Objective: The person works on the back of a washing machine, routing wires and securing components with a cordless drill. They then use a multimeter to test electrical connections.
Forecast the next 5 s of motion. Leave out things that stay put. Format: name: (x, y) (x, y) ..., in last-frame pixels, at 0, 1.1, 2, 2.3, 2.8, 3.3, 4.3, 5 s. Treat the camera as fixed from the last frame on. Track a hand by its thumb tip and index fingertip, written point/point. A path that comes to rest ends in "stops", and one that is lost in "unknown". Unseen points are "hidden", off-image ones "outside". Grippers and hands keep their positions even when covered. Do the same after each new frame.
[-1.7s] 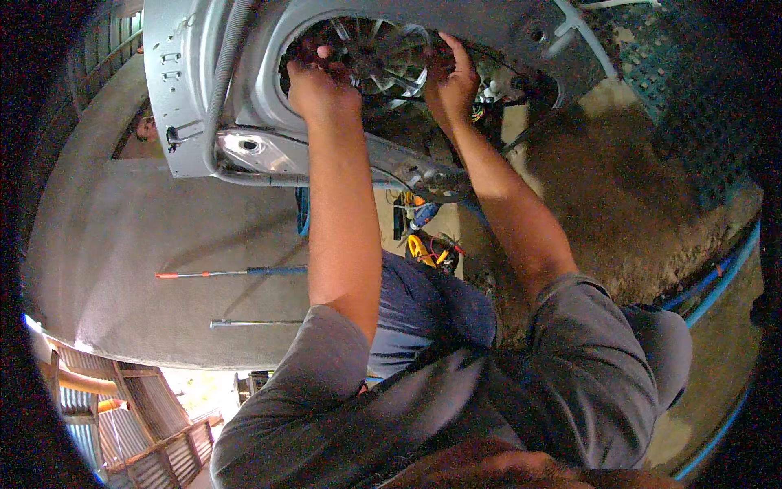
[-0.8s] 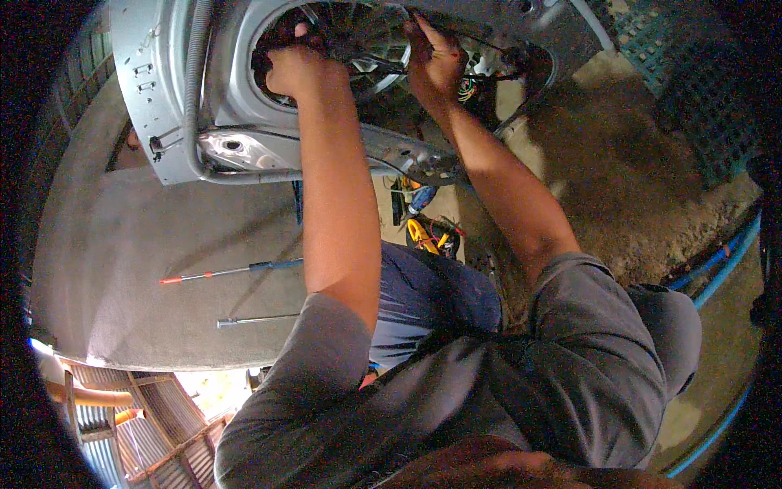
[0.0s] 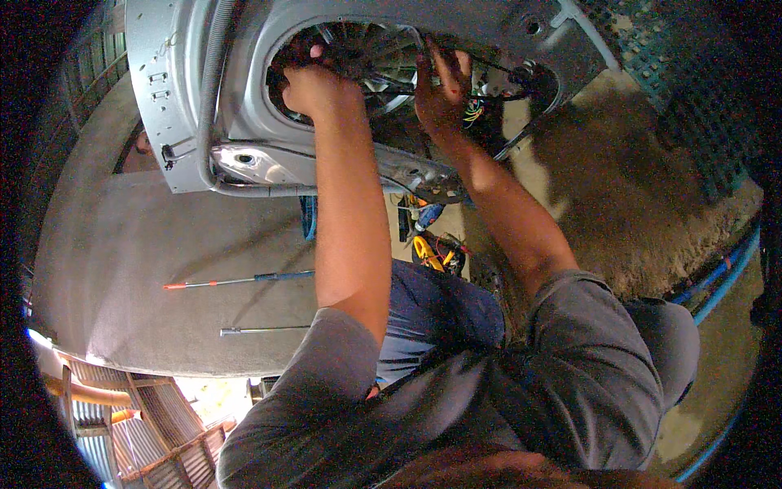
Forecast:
left hand: (299, 50)/(307, 42) (288, 63)/(297, 50) (287, 57)/(295, 48) (289, 59)/(294, 48) (288, 60)/(294, 48) (290, 59)/(296, 48) (301, 38)/(307, 30) (298, 43)/(304, 34)
right hand: (419, 59)/(428, 41) (421, 51)/(423, 32) (418, 49)/(423, 32) (415, 54)/(420, 33) (414, 49)/(425, 31) (417, 56)/(434, 35) (412, 76)/(424, 68) (412, 70)/(425, 62)

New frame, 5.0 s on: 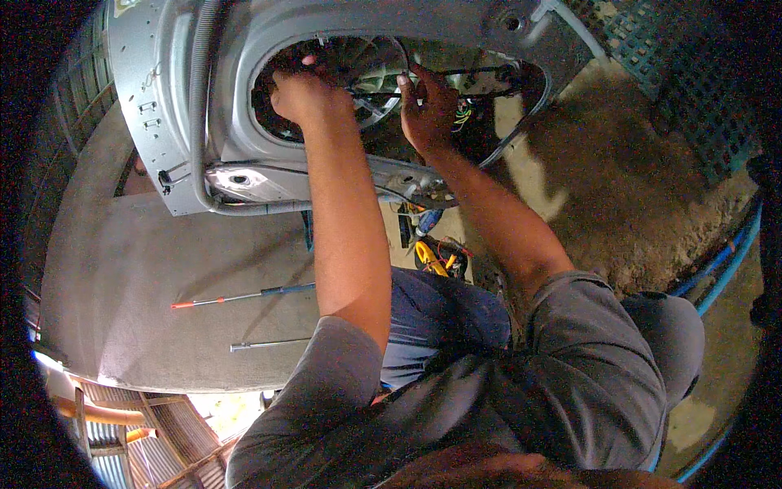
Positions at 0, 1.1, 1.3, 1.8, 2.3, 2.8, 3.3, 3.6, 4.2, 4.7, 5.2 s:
black drive belt: (385, 95) (387, 100) (387, 100) (387, 99) (386, 99) (387, 101) (388, 106) (389, 113) (462, 114) stops
left hand: (283, 61)/(289, 51) (283, 92)/(284, 89) (283, 92)/(285, 88) (284, 93)/(285, 91) (286, 93)/(288, 90) (294, 97)/(296, 95) (297, 102)/(296, 99) (296, 103)/(303, 81) (282, 76)/(286, 67) (272, 74)/(283, 72) (284, 65)/(286, 54)
right hand: (399, 80)/(411, 70) (396, 58)/(421, 43) (398, 59)/(430, 43) (403, 65)/(441, 44) (403, 68)/(443, 45) (403, 63)/(435, 42) (402, 60)/(419, 43) (398, 66)/(412, 40) (394, 57)/(405, 32) (407, 57)/(408, 29) (379, 70)/(404, 30)

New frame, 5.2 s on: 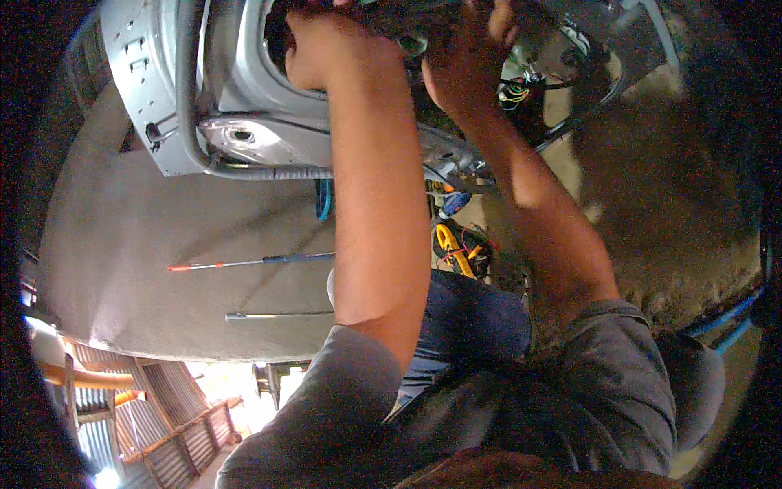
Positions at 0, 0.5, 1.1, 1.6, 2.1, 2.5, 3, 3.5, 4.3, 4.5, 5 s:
silver spoked drum pulley: (389, 17) (384, 27) (379, 25) (371, 25) (368, 33) (363, 31) (370, 26) (375, 25) stops
black drive belt: (532, 84) (505, 72) (531, 81) (546, 85) (505, 79) (521, 81) (520, 73) (525, 67) (544, 32) (542, 29) (536, 25)
left hand: outside (341, 18)/(323, 4) (303, 18)/(314, 3) (343, 118)/(345, 100) (321, 141)/(316, 124) (371, 115)/(363, 96) (335, 110)/(316, 66) (370, 110)/(334, 74) (389, 107)/(354, 83) (392, 110)/(356, 84) (401, 107)/(361, 78)
right hand: (437, 17)/outside (369, 39)/outside (345, 34)/outside (344, 33)/outside (333, 45)/(303, 14) (333, 41)/(303, 17) (329, 50)/(298, 29) (331, 59)/(298, 48) (334, 69)/(304, 59) (336, 69)/(310, 61) (339, 70)/(319, 68)

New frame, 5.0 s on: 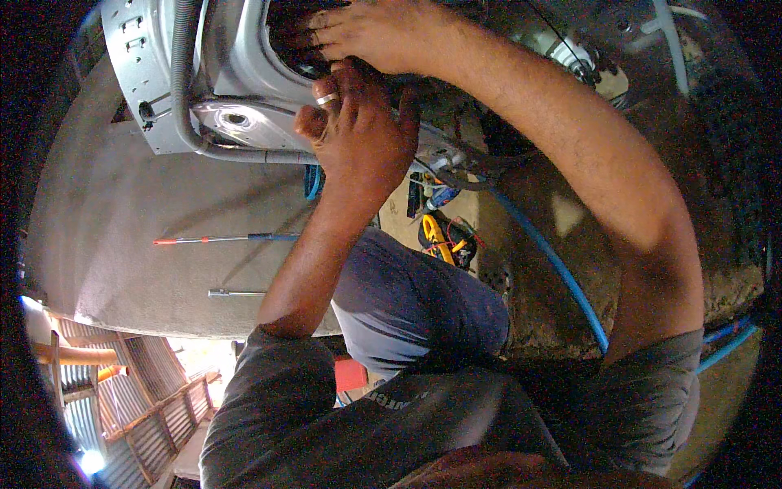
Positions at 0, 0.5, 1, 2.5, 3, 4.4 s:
black drive belt: (552, 32) (550, 30) (545, 27) (548, 33) (549, 33) (449, 76)
left hand: (404, 101)/(366, 68) (423, 103)/(391, 82) (430, 103)/(413, 94) (463, 112)/(440, 96) (486, 125)/(452, 95) (522, 187)/(493, 185)
right hand: (344, 57)/(324, 53) (352, 59)/(340, 57) (367, 66)/(345, 58) (415, 87)/(380, 67) (424, 85)/(394, 71) (460, 109)/(447, 93)

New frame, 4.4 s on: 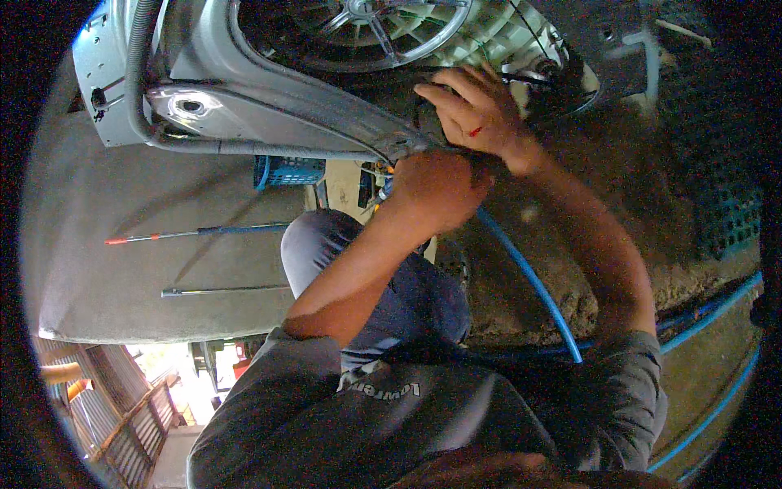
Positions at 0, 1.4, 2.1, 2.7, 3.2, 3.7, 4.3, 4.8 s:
black drive belt: (422, 68) (431, 67) (463, 67) (464, 65) (463, 67) (473, 72) (440, 71) (445, 70)
left hand: (488, 184)/(457, 180) (492, 198)/(471, 187) (497, 199)/(467, 197) (495, 202)/(460, 203) (495, 208)/(463, 204) (480, 178)/(460, 176) (477, 218)/(464, 192) (482, 225)/(465, 207)
right hand: (429, 102)/(418, 85) (444, 72)/(449, 65) (490, 71)/(486, 79) (526, 74)/(520, 72) (465, 61)/(450, 73) (506, 67)/(495, 81) (500, 7)/outside outside

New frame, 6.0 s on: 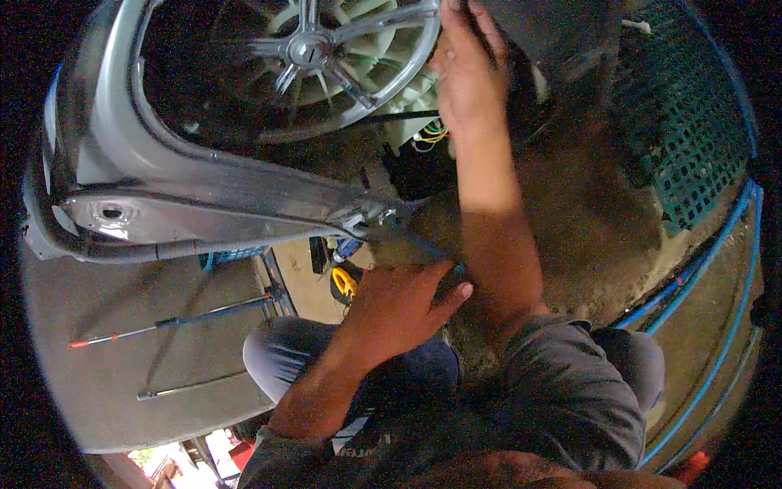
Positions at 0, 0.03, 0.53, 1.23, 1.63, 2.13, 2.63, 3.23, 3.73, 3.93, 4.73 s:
silver spoked drum pulley: (309, 50) (309, 50) (324, 64) stops
black drive belt: (403, 116) (403, 116) (398, 120) (421, 116) (437, 112) (419, 109) (422, 110) stops
left hand: (467, 290)/(440, 272) (466, 290)/(439, 273) (384, 139)/(378, 131) (328, 116)/(349, 99) (324, 120)/(348, 111) (458, 120)/(447, 111) (506, 118)/(495, 107) (513, 116)/(500, 110) (513, 115)/(501, 113) (512, 115)/(501, 113) (457, 129)/(443, 118)
right hand: (443, 8)/(437, 5) (449, 7)/outside (438, 59)/(451, 52) (490, 91)/(495, 85) (522, 117)/(525, 107) (520, 117)/(507, 95) (513, 112)/(508, 92) (517, 112)/(509, 96) (516, 113)/(510, 95) (515, 114)/(510, 95) (499, 101)/(508, 82)

